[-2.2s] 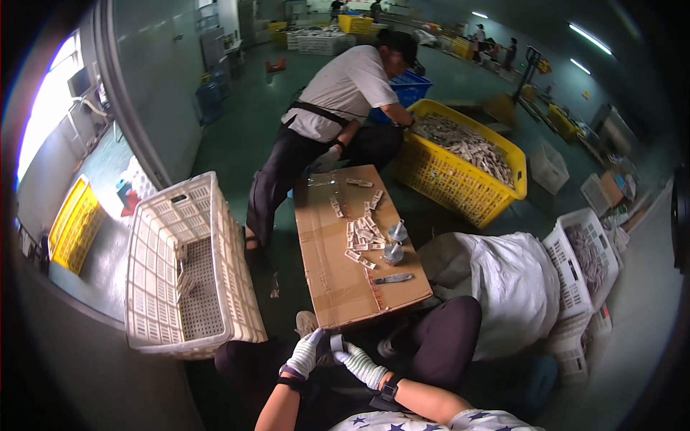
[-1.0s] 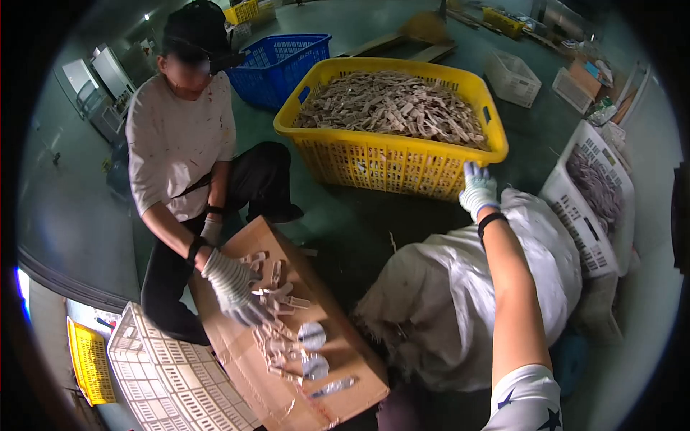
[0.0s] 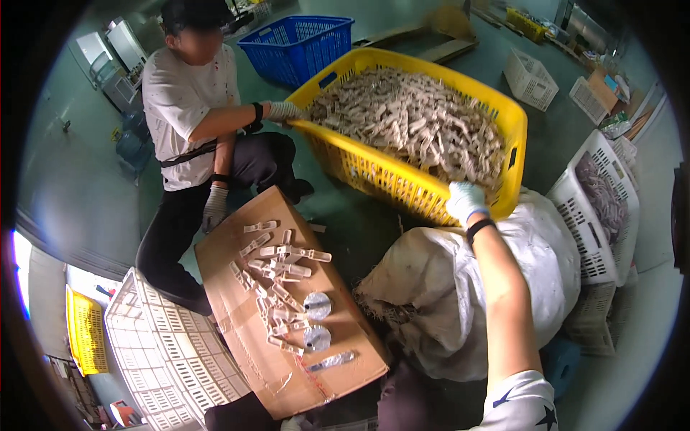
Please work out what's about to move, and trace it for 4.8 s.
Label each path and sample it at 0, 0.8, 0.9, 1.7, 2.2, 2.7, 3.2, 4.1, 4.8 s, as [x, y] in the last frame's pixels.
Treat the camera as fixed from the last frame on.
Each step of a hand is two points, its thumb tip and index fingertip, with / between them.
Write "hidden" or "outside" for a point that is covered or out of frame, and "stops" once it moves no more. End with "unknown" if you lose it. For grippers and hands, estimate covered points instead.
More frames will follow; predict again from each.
yellow plastic crate full of clips: [408, 131] [406, 160] stops
white woven sack: [469, 291] [469, 291] [487, 297] [498, 304] [510, 311] [475, 288] [488, 293] [473, 323] [520, 339]
left hand: [306, 416]/[310, 415] [300, 406]/[300, 400] [302, 407]/[300, 399] [310, 403]/[310, 397] [295, 404]/[298, 401] [296, 406]/[299, 404] [305, 406]/[303, 403] [301, 398]/[302, 399] [306, 412]/[306, 408]
right hand: [453, 197]/[455, 193] [415, 291]/[408, 276] [425, 279]/[419, 264] [473, 341]/[474, 334] [512, 342]/[541, 322] [533, 333]/[534, 332] [532, 341]/[528, 341] [559, 364]/[560, 362] [408, 321]/[408, 304]

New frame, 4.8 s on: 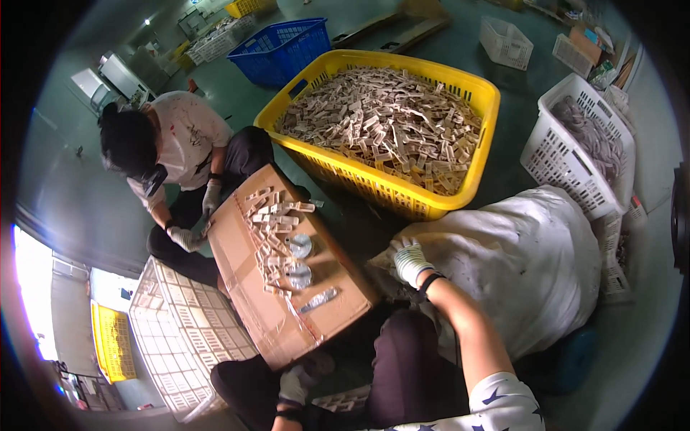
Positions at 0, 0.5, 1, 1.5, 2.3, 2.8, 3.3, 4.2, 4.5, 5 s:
yellow plastic crate full of clips: [379, 129] [379, 129] [379, 129] [351, 129] [365, 128] [359, 141] [369, 149] [351, 147] stops
white woven sack: [501, 272] [487, 274] [490, 272] [506, 274] stops
left hand: [298, 378]/[299, 375] [291, 372]/[299, 374] [291, 381]/[296, 382] [296, 372]/[292, 365] [296, 368]/[299, 368] [294, 378]/[295, 379] [297, 381]/[289, 375] [293, 370]/[286, 363] [296, 379]/[295, 372] [293, 377]/[295, 371]
right hand: [380, 270]/[379, 254] [399, 259]/[406, 249] [420, 283]/[416, 273] [430, 207]/[434, 198] [420, 218]/[416, 204] [477, 156]/[476, 154] [459, 209]/[457, 203] [314, 310]/[303, 290] [299, 394]/[298, 381] [308, 397]/[310, 387]

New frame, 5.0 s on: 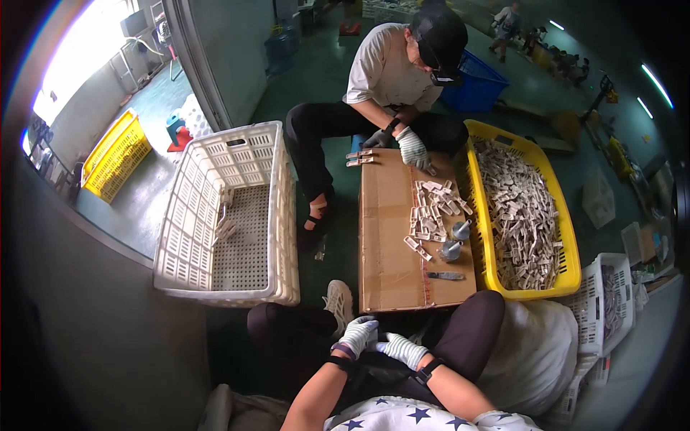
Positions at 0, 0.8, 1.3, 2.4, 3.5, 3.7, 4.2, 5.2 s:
metal disc with a stem: [460, 232] [460, 232] [460, 232] [460, 232] [457, 235] [455, 238] [457, 208] [448, 170]
metal disc with a stem: [451, 251] [451, 251] [451, 251] [451, 251] [451, 251] [447, 250] [457, 220] [445, 186]
left hand: [377, 322]/[377, 319] [359, 329]/[360, 317] [366, 337]/[380, 325] [368, 338]/[373, 330] [364, 340]/[376, 330] [369, 340]/[380, 329] [375, 340]/[380, 330] [376, 339]/[377, 330]
right hand: [372, 346]/[371, 340] [370, 338]/[364, 342] [369, 332]/[362, 339] [442, 215]/[450, 201] [457, 244]/[455, 233] [450, 251]/[452, 237] [457, 205]/[455, 205] [442, 163]/[442, 161]

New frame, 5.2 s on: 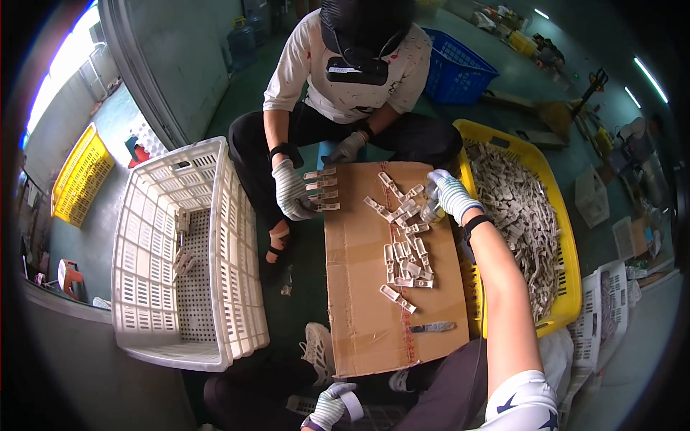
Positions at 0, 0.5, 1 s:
metal disc with a stem: [430, 212] [446, 213] [446, 213]
right hand: [426, 181]/[425, 178] [444, 200]/[452, 171] [499, 252]/[518, 213]

